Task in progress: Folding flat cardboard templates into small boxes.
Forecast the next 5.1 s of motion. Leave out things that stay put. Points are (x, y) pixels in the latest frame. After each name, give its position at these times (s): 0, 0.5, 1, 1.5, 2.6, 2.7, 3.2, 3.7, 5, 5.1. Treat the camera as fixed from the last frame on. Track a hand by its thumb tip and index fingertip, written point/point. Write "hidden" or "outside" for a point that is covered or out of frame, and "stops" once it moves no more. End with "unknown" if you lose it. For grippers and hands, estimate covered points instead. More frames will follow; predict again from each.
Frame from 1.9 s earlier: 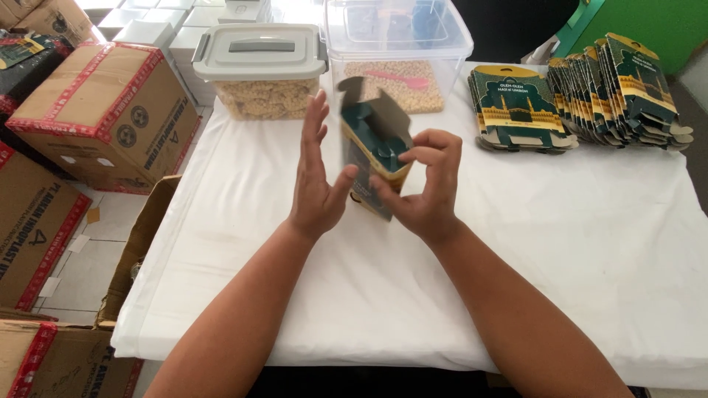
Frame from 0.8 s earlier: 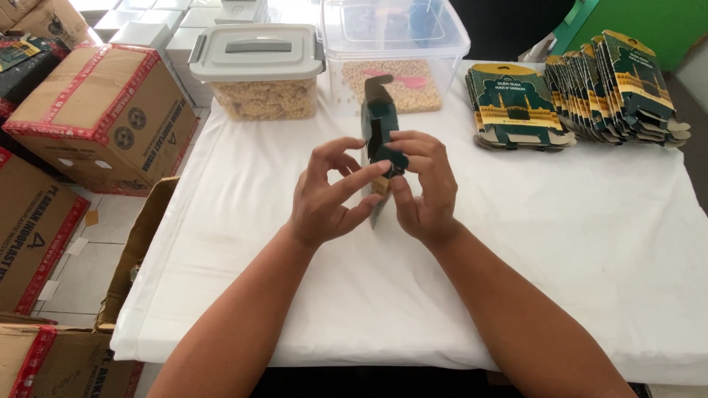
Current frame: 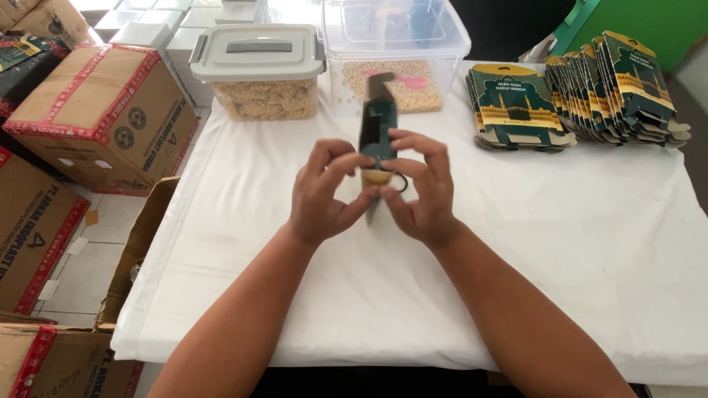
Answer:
green and gold cardboard gift box: (377, 146) (370, 140) (377, 153) (373, 158) (367, 159) (366, 159) (359, 158) stops
left hand: (379, 186)/(368, 159) (349, 157)/(331, 134) (355, 169)/(354, 144) (372, 180)/(375, 150) (367, 171)/(367, 153) (367, 171)/(366, 155) (365, 173)/(362, 160) (357, 169)/(352, 166) (372, 181)/(366, 165) (373, 183)/(367, 169)
right hand: (379, 194)/(383, 166) (429, 176)/(432, 141) (391, 149)/(397, 152) (373, 163)/(385, 167) (392, 165)/(372, 153) (393, 170)/(368, 153) (369, 172)/(369, 161) (404, 180)/(368, 164) (370, 168)/(370, 157) (370, 170)/(368, 158)

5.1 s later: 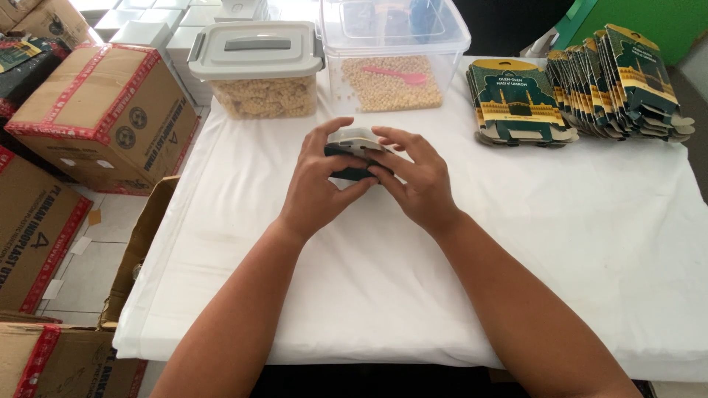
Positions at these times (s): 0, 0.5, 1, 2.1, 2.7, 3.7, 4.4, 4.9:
green and gold cardboard gift box: (356, 155) (354, 142) (364, 134) (373, 161) (373, 158) (376, 137) (366, 161) (366, 154)
left hand: (374, 180)/(367, 165) (363, 160)/(351, 134) (349, 151)/(330, 127) (382, 209)/(368, 141) (383, 195)/(364, 156) (383, 195)/(356, 118) (367, 182)/(345, 144) (363, 167)/(346, 130)
right hand: (370, 166)/(368, 154) (377, 160)/(374, 135) (395, 146)/(399, 123) (406, 224)/(384, 141) (374, 168)/(384, 137) (377, 160)/(408, 117) (370, 183)/(386, 134) (370, 171)/(404, 131)

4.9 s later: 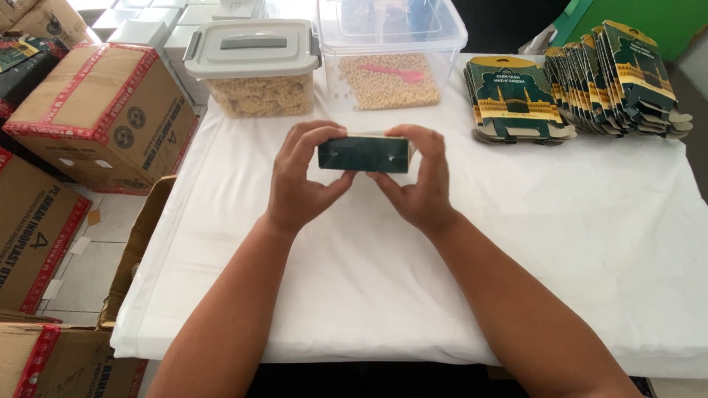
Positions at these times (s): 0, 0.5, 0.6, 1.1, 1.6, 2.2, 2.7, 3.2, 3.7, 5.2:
green and gold cardboard gift box: (363, 153) (366, 97) (370, 97) (355, 150) (351, 146) (362, 151) (355, 154) (353, 158) (351, 157) (346, 159)
left hand: (360, 165)/(342, 128) (330, 133)/(314, 118) (335, 138)/(307, 117) (350, 152)/(303, 100) (378, 183)/(321, 100) (379, 189)/(344, 113) (371, 183)/(331, 107) (319, 143)/(336, 128) (313, 139)/(339, 134) (340, 147)/(318, 159)
right hand: (367, 169)/(401, 128) (393, 138)/(430, 103) (401, 133)/(435, 101) (384, 142)/(399, 115) (396, 137)/(386, 134) (395, 171)/(372, 150) (390, 149)/(386, 142) (374, 161)/(377, 136) (375, 158)/(378, 134) (352, 171)/(348, 139)

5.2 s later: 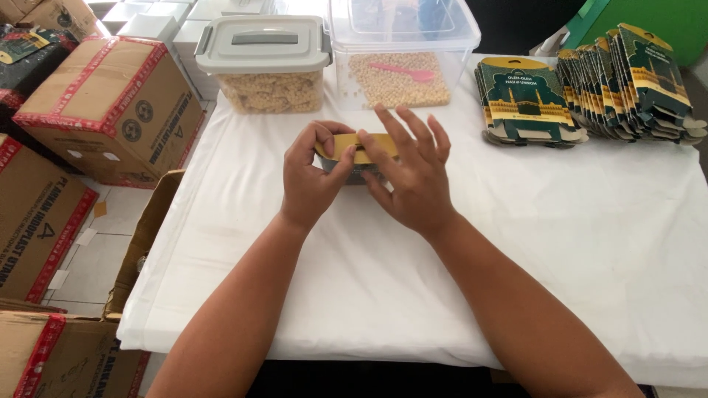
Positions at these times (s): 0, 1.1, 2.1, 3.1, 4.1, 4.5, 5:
green and gold cardboard gift box: (356, 157) (303, 153) hidden hidden hidden hidden hidden
green and gold cardboard gift box: (527, 97) (527, 97) (527, 97) (533, 80) (379, 131) (374, 137) (379, 138)
left hand: (351, 145)/(329, 156) (293, 193)/(268, 154) (228, 133)/(226, 122) (381, 179)/(378, 155) (345, 141)/(346, 128) (399, 188)/(349, 105) (394, 183)/(343, 103)
right hand: (361, 169)/(359, 137) (377, 185)/(363, 167) (372, 184)/(364, 178) (537, 86)/(541, 91) (422, 135)/(399, 129) (393, 176)/(378, 118) (390, 155)/(395, 122)

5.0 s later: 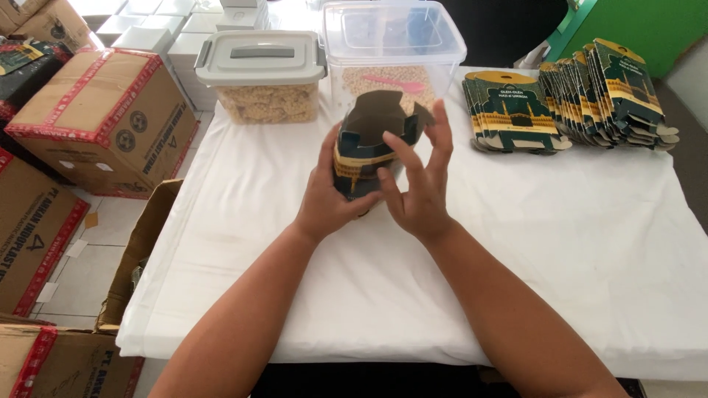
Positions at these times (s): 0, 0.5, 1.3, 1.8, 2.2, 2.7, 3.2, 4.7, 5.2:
left hand: (386, 193)/(338, 118) (361, 176)/(362, 153) (346, 152)/(357, 131) (368, 180)/(365, 154) (367, 179)/(362, 160) (365, 186)/(350, 156) (358, 173)/(349, 135) (367, 177)/(362, 163) (355, 161)/(340, 135)
right hand: (383, 167)/(387, 136) (376, 172)/(379, 151) (379, 183)/(366, 161) (368, 184)/(377, 156) (367, 177)/(377, 165) (359, 195)/(375, 173) (404, 155)/(410, 134) (376, 171)/(376, 166) (372, 204)/(376, 157)

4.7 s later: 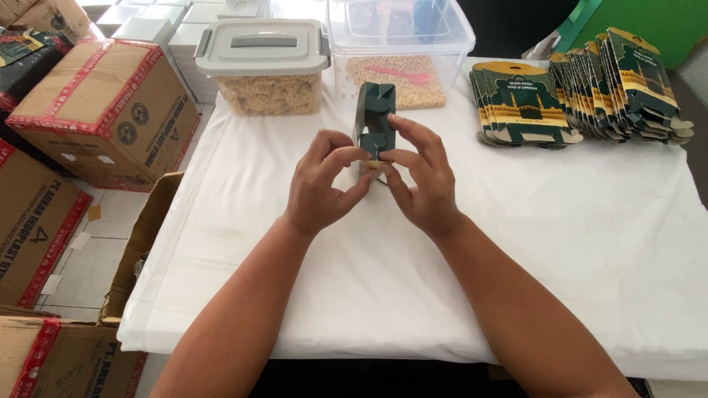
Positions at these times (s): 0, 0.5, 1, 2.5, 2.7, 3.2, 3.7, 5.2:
green and gold cardboard gift box: (375, 133) (372, 131) (387, 157) (384, 155) (377, 153) (364, 153) (363, 155) (358, 132)
left hand: (371, 170)/(367, 156) (359, 154)/(344, 126) (363, 164)/(376, 142) (373, 169)/(355, 172) (358, 162)/(356, 160) (363, 164)/(370, 157) (371, 176)/(370, 164) (332, 141)/(314, 115)
right hand: (381, 164)/(381, 159) (376, 198)/(381, 149) (378, 162)/(390, 157) (381, 157)/(392, 173) (383, 163)/(381, 150) (380, 166)/(377, 145) (375, 166)/(375, 152) (383, 163)/(405, 123)

